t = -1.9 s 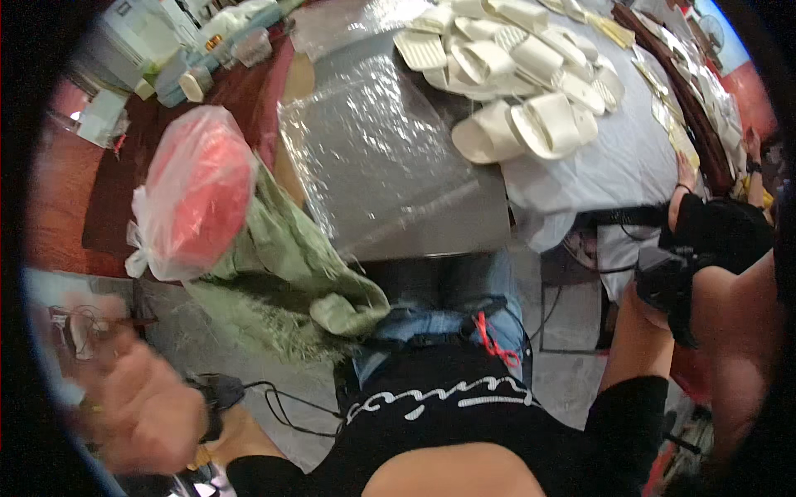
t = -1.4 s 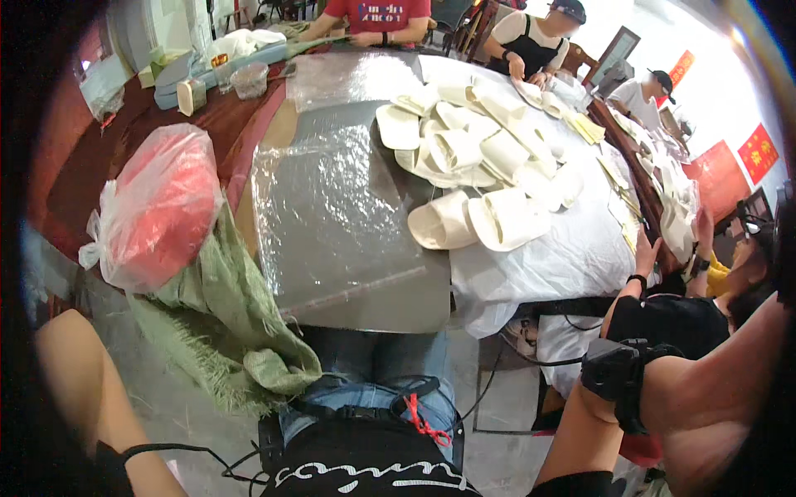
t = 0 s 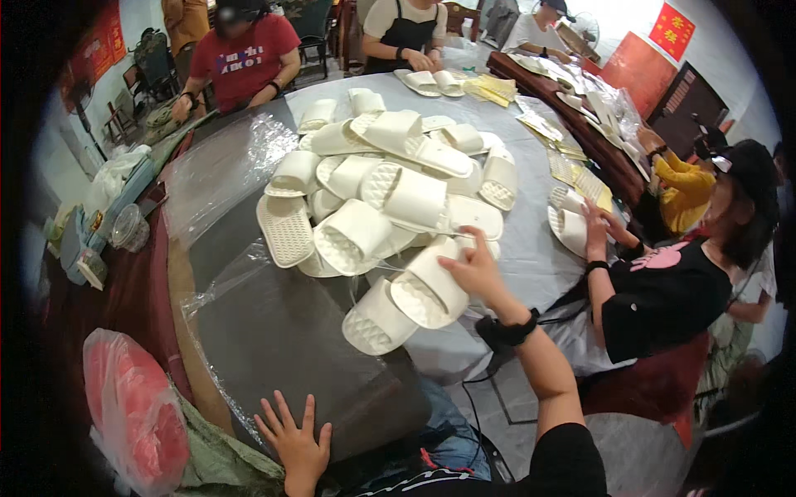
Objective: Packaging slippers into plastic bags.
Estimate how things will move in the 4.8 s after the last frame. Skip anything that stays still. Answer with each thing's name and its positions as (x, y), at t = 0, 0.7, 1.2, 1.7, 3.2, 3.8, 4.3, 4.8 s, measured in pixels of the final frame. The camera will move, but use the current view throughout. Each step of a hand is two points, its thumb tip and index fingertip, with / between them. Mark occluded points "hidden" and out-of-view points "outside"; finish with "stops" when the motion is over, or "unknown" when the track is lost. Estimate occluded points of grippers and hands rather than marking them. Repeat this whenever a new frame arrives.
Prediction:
pair of white slippers: (433, 255) (427, 311) (408, 430) (328, 397) (246, 372) hidden hidden hidden
clear plastic bag: (292, 348) (276, 351) (257, 347) (265, 354) (279, 317) hidden hidden hidden
green woven sack: (218, 460) (218, 460) (218, 460) (218, 460) (238, 481) (228, 481) outside outside
stack of clear plastic bags: hidden hidden hidden hidden hidden hidden (542, 137) (331, 339)
left hand: (327, 427)/(309, 401) (330, 428)/(308, 405) (309, 416)/(293, 401) (356, 447)/(357, 432) (280, 490)/(251, 479) outside (307, 448)/(277, 432) (398, 406)/(385, 378)
right hand: (441, 262)/(461, 232) (481, 293)/(457, 283) (421, 414)/(400, 401) (356, 414)/(334, 369) (397, 399)/(393, 381) outside (383, 348)/(398, 305) (401, 367)/(414, 324)

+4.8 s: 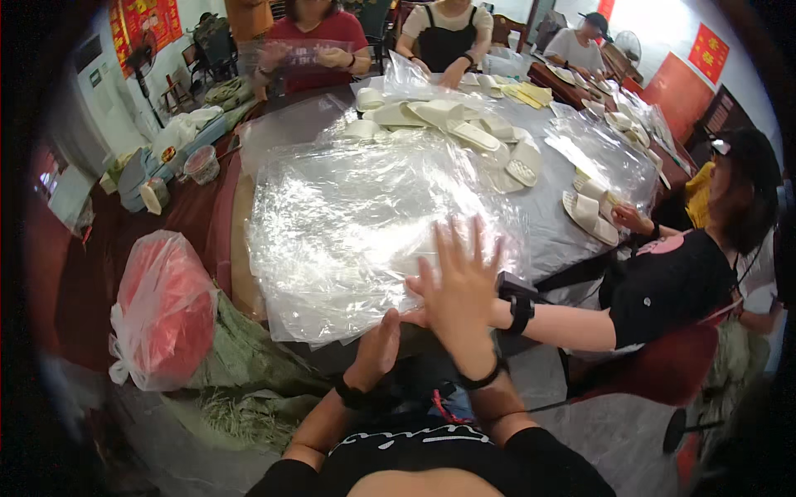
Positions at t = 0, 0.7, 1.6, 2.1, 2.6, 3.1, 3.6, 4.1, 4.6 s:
stack of clear plastic bags: (373, 236) (348, 273) (286, 253) (310, 248) (283, 271) (283, 271) (283, 271) (316, 270) (322, 276)
loose clear plastic bags: hidden hidden hidden (492, 107) (492, 107) (386, 197) (257, 250) (273, 243) hidden
left hand: (415, 324)/(408, 306) (292, 315)/(295, 312) (253, 355)/(254, 328) (288, 308)/(270, 279) (355, 354)/(353, 330) (357, 348)/(357, 322) (328, 347)/(303, 314) (280, 324)/(261, 295) (283, 323)/(258, 289)
right hand: (424, 264)/(438, 229) (499, 239)/(514, 225) (391, 239)/(377, 225) (379, 236)/(386, 197) (405, 320)/(395, 306) (431, 261)/(423, 241) (318, 319)/(309, 302) (432, 220)/(507, 202) (497, 260)/(521, 248)

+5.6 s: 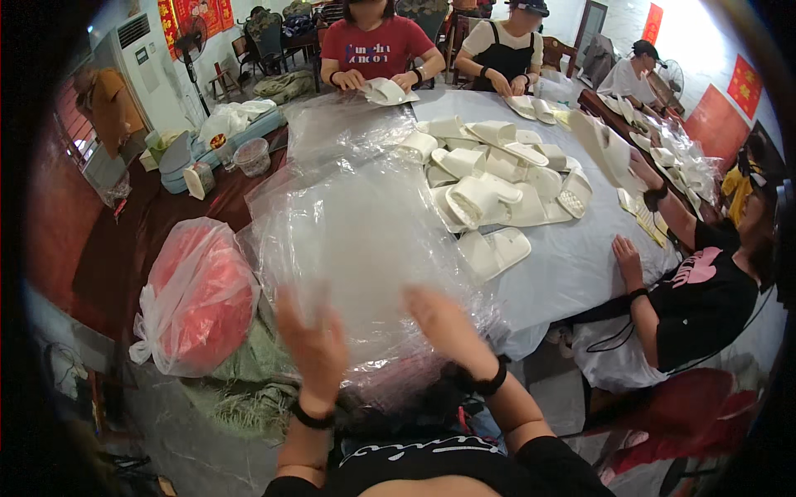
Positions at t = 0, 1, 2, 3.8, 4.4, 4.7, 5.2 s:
pair of white slippers: (493, 248) (505, 261) (495, 348) (475, 343) (459, 331) (450, 301) (359, 323)
clear plastic bag: hidden hidden (360, 269) (362, 273) (384, 284) (413, 290) (363, 308)
left hand: (335, 319)/(320, 295) (389, 363)/(391, 338) (384, 348)/(381, 337) (387, 331)/(384, 323) (422, 365)/(432, 330) (441, 388)/(463, 357) (337, 375)/(356, 329)
right hand: (416, 302)/(419, 279) (526, 264)/(528, 241) (555, 339)/(529, 332) (494, 363)/(481, 350) (483, 365)/(456, 340) (476, 349)/(448, 305) (398, 387)/(401, 327)

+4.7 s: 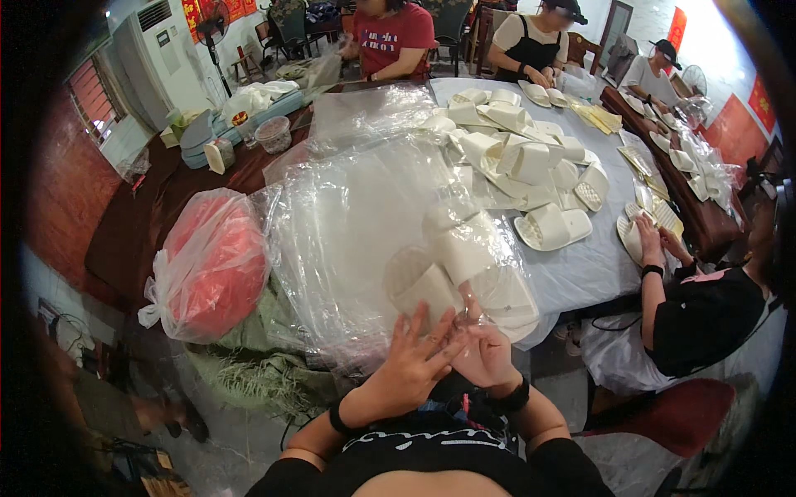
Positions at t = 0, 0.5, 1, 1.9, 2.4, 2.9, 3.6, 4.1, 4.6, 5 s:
green woven sack: (261, 358) (261, 358) (261, 358) (247, 370) (259, 359) stops
pair of white slippers: (458, 280) (369, 289) (390, 298) hidden hidden hidden hidden hidden hidden hidden
clear plastic bag: (423, 267) (372, 278) (389, 296) hidden hidden hidden hidden hidden hidden hidden
pair of white slippers: (552, 227) (552, 227) (552, 227) (552, 227) (556, 228) (523, 243) (505, 215) (519, 227) (520, 253) (559, 274)
left hand: (443, 368)/(467, 337) (340, 341)/(363, 297) (363, 385)/(339, 331) (267, 408)/(264, 391) (391, 334)/(393, 312) (391, 343)/(396, 315) unknown
right hand: (481, 330)/(456, 286) (400, 361)/(408, 302) (427, 320)/(430, 286) (367, 351)/(360, 306) (558, 211)/(581, 208) (526, 263)/(546, 230) (499, 222)/(510, 193) (517, 224)/(514, 226) (497, 257)/(504, 236) (573, 288)/(581, 260)

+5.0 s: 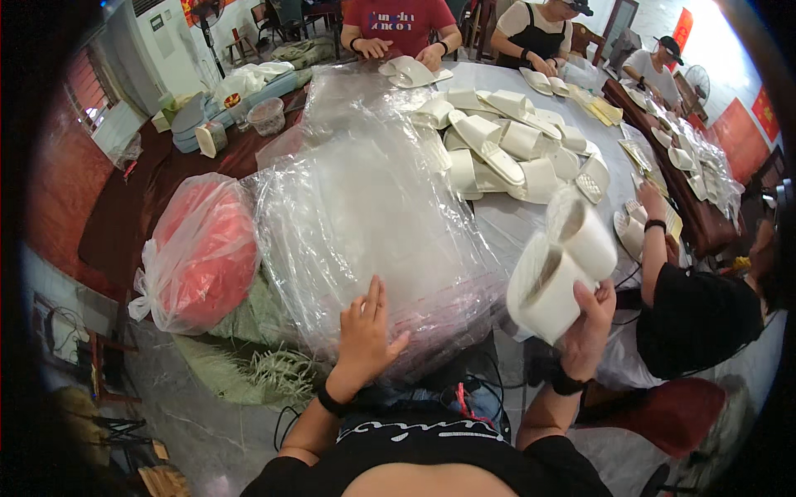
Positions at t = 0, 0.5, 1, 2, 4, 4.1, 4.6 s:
green woven sack: (249, 350) (249, 350) (249, 350) (249, 350) (234, 363) (236, 361) (231, 347)
pair of white slippers: (560, 267) (477, 380) (490, 343) (427, 261) hidden hidden hidden
clear plastic bag: (371, 236) (370, 243) (375, 242) (407, 255) hidden hidden hidden
left hand: (395, 329)/(382, 287) (391, 308)/(392, 285) (409, 289)/(408, 264) (438, 367)/(464, 346) (255, 399)/(254, 384) (259, 391)/(258, 375) (313, 280)/(276, 254)
right hand: (574, 282)/(582, 253) (506, 389)/(492, 354) (480, 352)/(483, 320) (424, 273)/(443, 245) (348, 331)/(344, 287) (364, 318)/(365, 273) (442, 264)/(458, 226)

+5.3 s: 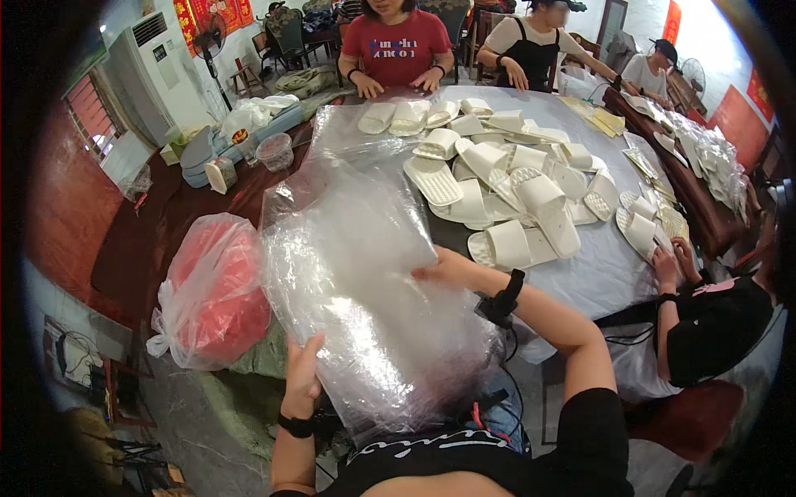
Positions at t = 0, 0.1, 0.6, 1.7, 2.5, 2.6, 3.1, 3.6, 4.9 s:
stack of clear plastic bags: (373, 304) (378, 294) (380, 277) (355, 274) stops
pair of white slippers: (435, 164) (435, 164) (438, 156) (481, 148) (420, 246) (420, 235) (422, 240) (443, 313) (378, 272)
clear plastic bag: hidden hidden hidden hidden hidden hidden (364, 266) (363, 256) (381, 282)
left hand: (320, 339)/(304, 319) (327, 336)/(300, 314) (331, 327)/(305, 301) (407, 361)/(412, 334) unknown
right hand: (415, 277)/(413, 256) (423, 257)/(440, 223) (447, 180)/(448, 178) (542, 137)/(527, 134) (465, 238)/(453, 245) (469, 232)/(458, 236) (439, 268)/(434, 256) (473, 329)/(455, 315) (401, 359)/(393, 323)

